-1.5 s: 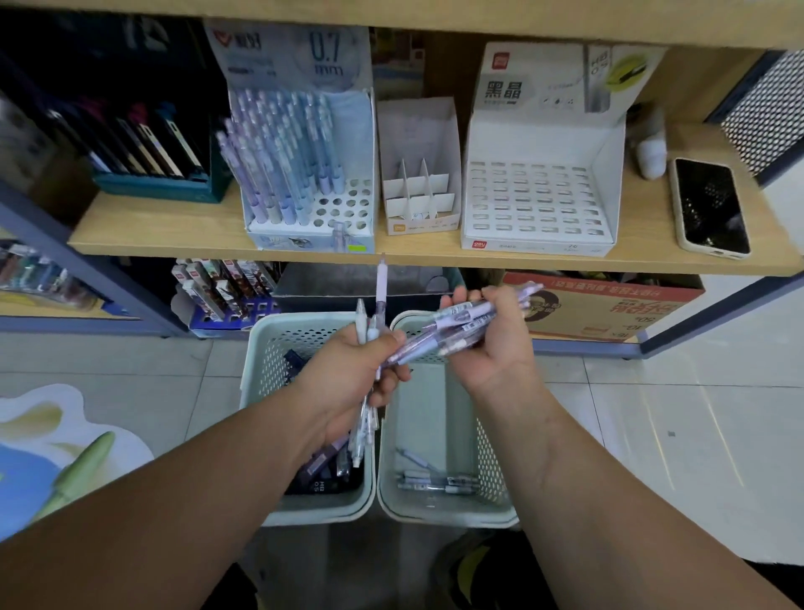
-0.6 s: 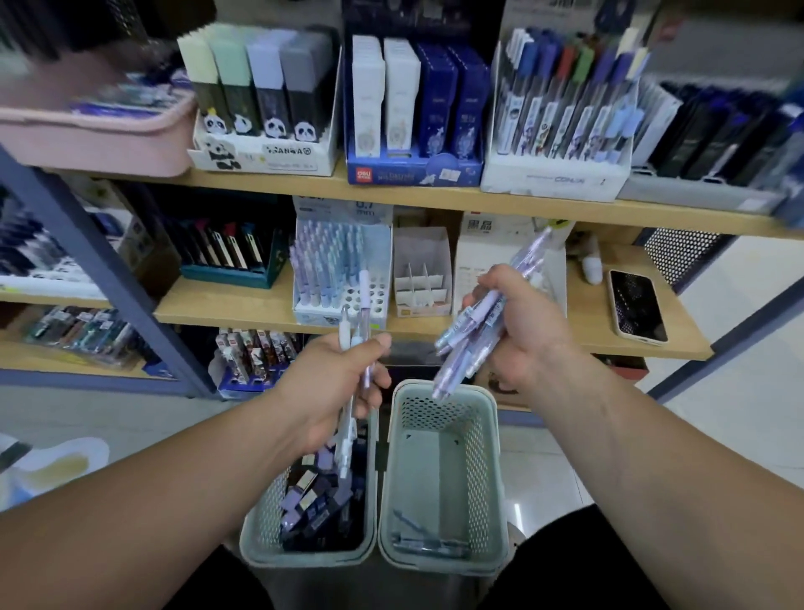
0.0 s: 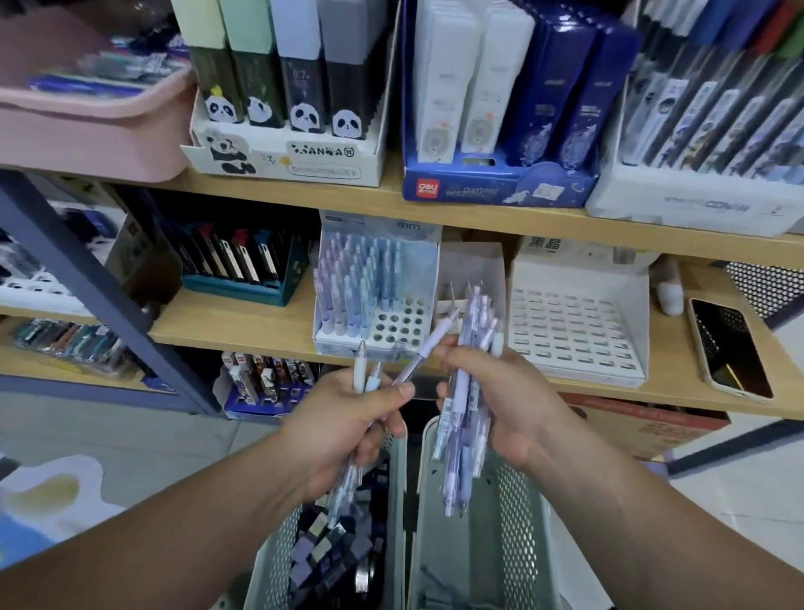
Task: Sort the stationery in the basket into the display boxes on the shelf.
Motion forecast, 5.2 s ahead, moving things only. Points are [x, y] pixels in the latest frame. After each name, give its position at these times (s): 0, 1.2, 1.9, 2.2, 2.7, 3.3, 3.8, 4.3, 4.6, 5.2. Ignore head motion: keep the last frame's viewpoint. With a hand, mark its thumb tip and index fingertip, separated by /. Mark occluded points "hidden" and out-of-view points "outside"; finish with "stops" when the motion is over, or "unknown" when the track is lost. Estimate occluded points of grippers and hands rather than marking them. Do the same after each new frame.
bunch of pastel pens: [466, 396] [465, 349] [436, 347] [423, 362] [429, 367] [435, 368] [437, 368] [441, 359] [465, 358] [480, 360]
lilac pen: [420, 356] [362, 310] [347, 301] [356, 300] hidden hidden hidden hidden [398, 287] [398, 287]
light blue pen: [356, 440] [292, 341] [278, 297] [308, 294] [359, 293] [378, 283] [392, 295] [351, 336] [369, 367] [403, 365]
white pen: [350, 428] [277, 335] [260, 290] [297, 288] [351, 285] [372, 276] [386, 282] [359, 308] [379, 347] [350, 380]
left hand: [412, 386]/[396, 395] [314, 296]/[316, 298] [319, 280]/[313, 281] [346, 283]/[339, 285] [375, 288]/[373, 308] [387, 282]/[387, 288] [387, 299]/[399, 293] [413, 293]/[404, 290] [403, 327]/[414, 332] [400, 344]/[396, 365]
right hand: [432, 351]/[430, 348] [441, 324]/[442, 313] [419, 324]/[434, 328] [402, 339]/[421, 345] [409, 351]/[430, 355] [412, 351]/[422, 351] [414, 349]/[421, 347] [417, 342]/[432, 346] [441, 335]/[443, 329] [451, 332]/[457, 323]

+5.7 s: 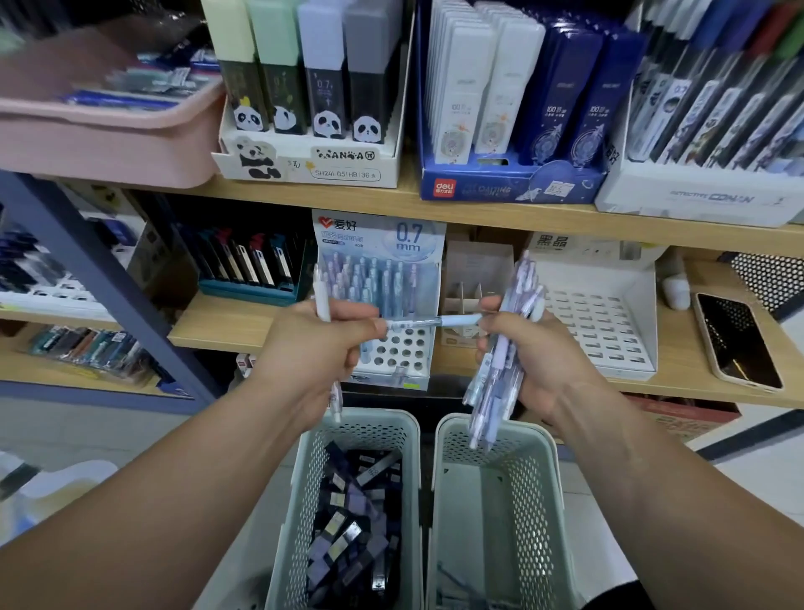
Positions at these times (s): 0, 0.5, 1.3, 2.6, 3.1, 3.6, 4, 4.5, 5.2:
bunch of pastel pens: [505, 350] [454, 389] [475, 369] [478, 373] [511, 354] [493, 363] stops
light blue pen: [431, 322] [387, 331] [395, 306] [401, 300] hidden hidden hidden hidden hidden
white pen: [329, 346] [316, 325] [375, 285] [434, 350] [438, 311] [426, 305] [409, 287] [422, 293] [426, 297]
left hand: [381, 330]/[374, 319] [354, 285]/[348, 291] [388, 286]/[384, 294] [433, 348]/[435, 361] [390, 301]/[392, 305] [384, 257]/[384, 274] [398, 261]/[393, 241] [423, 272]/[424, 258] [428, 284]/[422, 271]
right hand: [476, 326]/[478, 308] [421, 383]/[420, 361] [451, 353]/[451, 335] [442, 346]/[448, 335] [484, 322]/[491, 313] [461, 341]/[469, 325] [469, 338]/[477, 322] [473, 342]/[475, 325] [471, 343]/[471, 328]

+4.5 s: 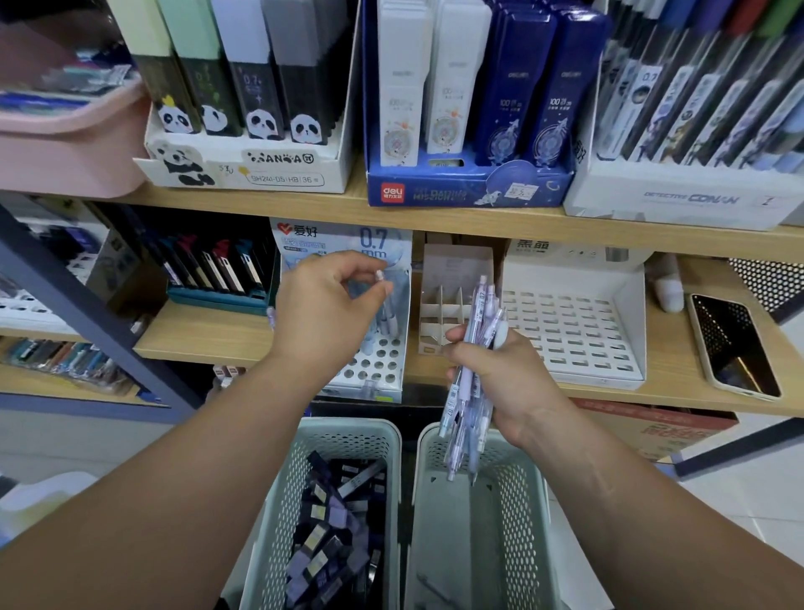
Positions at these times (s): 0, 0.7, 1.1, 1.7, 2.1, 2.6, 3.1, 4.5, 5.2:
bunch of pastel pens: [475, 375] [470, 378] [474, 377] [463, 385] [457, 383] [453, 383] [423, 413] [468, 396] [480, 394]
lilac pen: hidden hidden hidden hidden hidden hidden [394, 361] [369, 313] [379, 306]
left hand: [388, 281]/[389, 265] [396, 292]/[389, 279] [383, 307]/[385, 272] [390, 299]/[357, 300] [383, 291]/[355, 305] [377, 298]/[353, 289] [390, 319]/[386, 333] [362, 274]/[356, 253] [369, 282]/[370, 270]
right hand: [445, 354]/[447, 335] [443, 355]/[443, 339] [446, 356]/[446, 337] [431, 366]/[433, 349] [428, 369]/[427, 350] [420, 366]/[420, 349] [369, 393]/[375, 376] [427, 350]/[430, 350] [442, 348]/[443, 347]

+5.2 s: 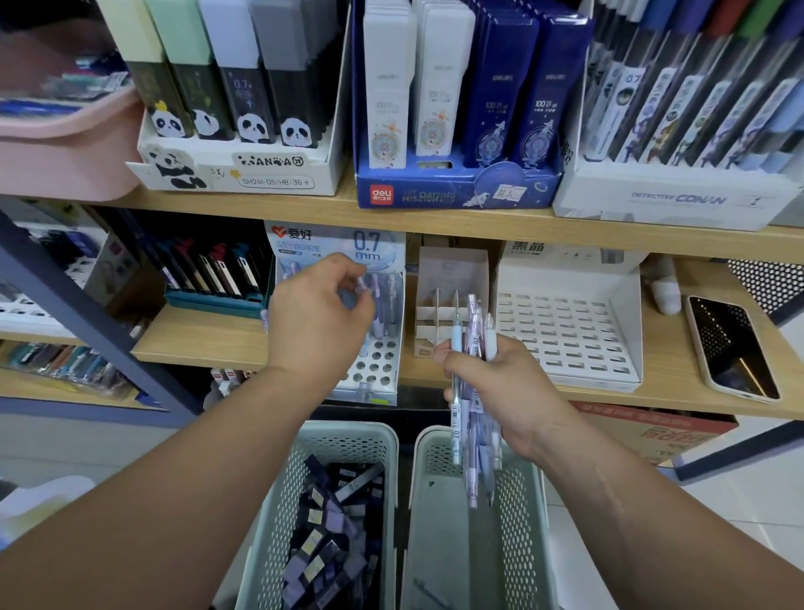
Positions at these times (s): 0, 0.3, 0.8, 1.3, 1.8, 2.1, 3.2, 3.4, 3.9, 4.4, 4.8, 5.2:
bunch of pastel pens: [474, 396] [474, 397] [475, 398] [452, 401] [464, 384] [469, 388] [458, 401] [463, 397] [466, 388] [450, 394] [458, 402] [471, 400]
light blue pen: [456, 384] [456, 384] [456, 383] [431, 391] [449, 354] [426, 360] [334, 327] [346, 337] [349, 333] stops
lilac pen: hidden hidden hidden hidden hidden hidden hidden hidden hidden [435, 384] [439, 353] [429, 360]
left hand: [363, 284]/[363, 273] [362, 285]/[360, 270] [374, 310]/[367, 286] [425, 317]/[423, 320] [427, 403]/[424, 385] [387, 385]/[405, 370] [336, 305]/[338, 304] [348, 313]/[345, 316] [389, 320]/[369, 332] [445, 414]/[427, 429] [412, 390]/[412, 392] [415, 403]/[402, 392]
right hand: [435, 350]/[437, 349] [434, 352]/[436, 350] [436, 352]/[438, 350] [404, 359]/[404, 349] [448, 314]/[445, 322] [457, 313]/[455, 327] [423, 337]/[427, 348] [429, 329]/[432, 341] [450, 304]/[446, 324] [432, 310]/[432, 324] [427, 314]/[438, 337] [432, 324]/[446, 337]

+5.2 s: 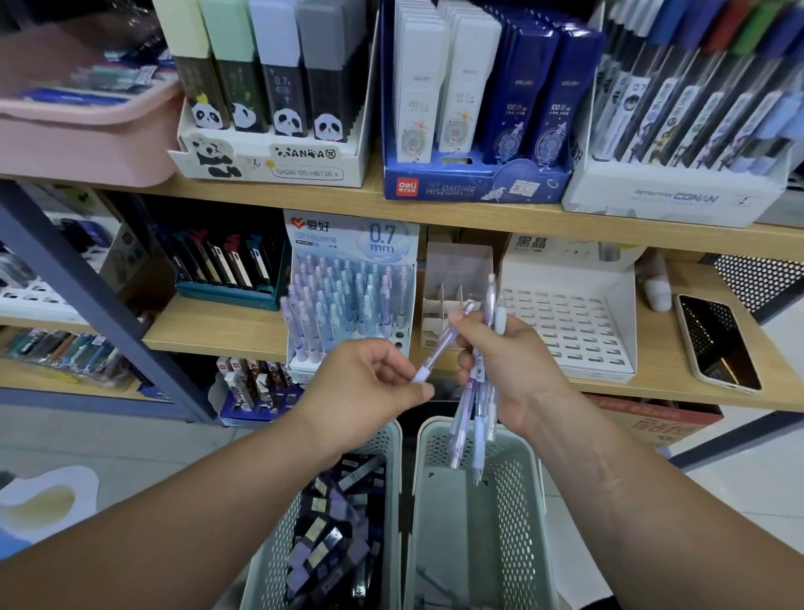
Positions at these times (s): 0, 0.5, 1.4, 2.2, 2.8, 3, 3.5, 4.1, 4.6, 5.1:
bunch of pastel pens: [481, 384] [456, 403] [500, 388] [468, 418] [483, 424] [482, 409] [488, 402] [496, 379] [485, 373] [474, 397]
lilac pen: [443, 345] [410, 397] [389, 316] [389, 288] hidden hidden hidden hidden hidden hidden
lilac pen: hidden hidden hidden [443, 354] [364, 302] [374, 323] [381, 331] [389, 323] [384, 321] hidden
lilac pen: hidden hidden hidden hidden hidden hidden hidden [479, 395] [469, 381] [412, 335]
left hand: [428, 386]/[416, 376] [413, 347]/[414, 351] [384, 291]/[382, 291] [428, 314]/[434, 325] [334, 255]/[344, 267] [363, 288]/[375, 298] [380, 306]/[380, 303] [388, 296]/[381, 295] [464, 406]/[450, 401] [398, 329]/[393, 333]
right hand: [445, 312]/[458, 325] [396, 373]/[414, 367] [459, 331]/[466, 342] [402, 375]/[423, 377] [434, 370]/[428, 368] [441, 360]/[434, 360] [449, 350]/[440, 346] [485, 305]/[478, 304] [486, 310]/[480, 297] [455, 320]/[452, 324]

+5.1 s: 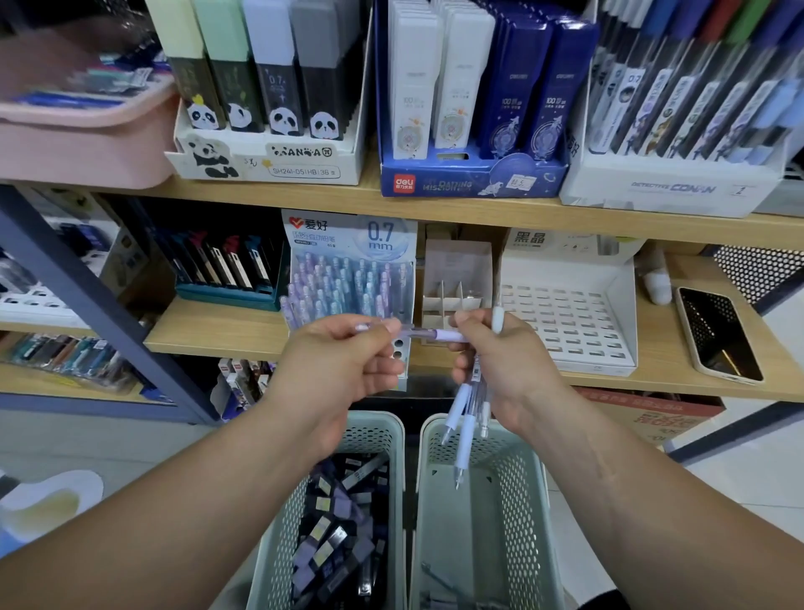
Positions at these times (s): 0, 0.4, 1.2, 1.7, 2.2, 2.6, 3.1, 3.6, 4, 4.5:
bunch of pastel pens: [475, 392] [455, 406] [499, 382] [500, 372] [493, 375] [487, 358] [453, 374] [456, 380] [430, 391] [452, 382]
lilac pen: [412, 332] [362, 319] [374, 333] [382, 338] [380, 319] stops
light blue pen: [462, 397] [445, 423] [487, 395] [484, 376] [477, 380] [465, 363] [427, 363] [392, 344] [372, 367] [340, 317]
left hand: [398, 326]/[393, 330] [333, 292]/[342, 304] [374, 315]/[362, 347] [385, 325]/[372, 347] [383, 354]/[372, 339] [430, 340]/[422, 374] [401, 398]/[403, 391] [351, 382]/[355, 380] [379, 365]/[373, 357] [346, 290]/[335, 269]
right hand: [455, 316]/[452, 320] [416, 335]/[410, 339] [482, 311]/[473, 312] [498, 298]/[488, 295] [488, 306]/[479, 303] [493, 291]/[479, 290] [450, 307]/[441, 282] [420, 297]/[428, 310] [372, 319]/[404, 329] [410, 299]/[418, 321]

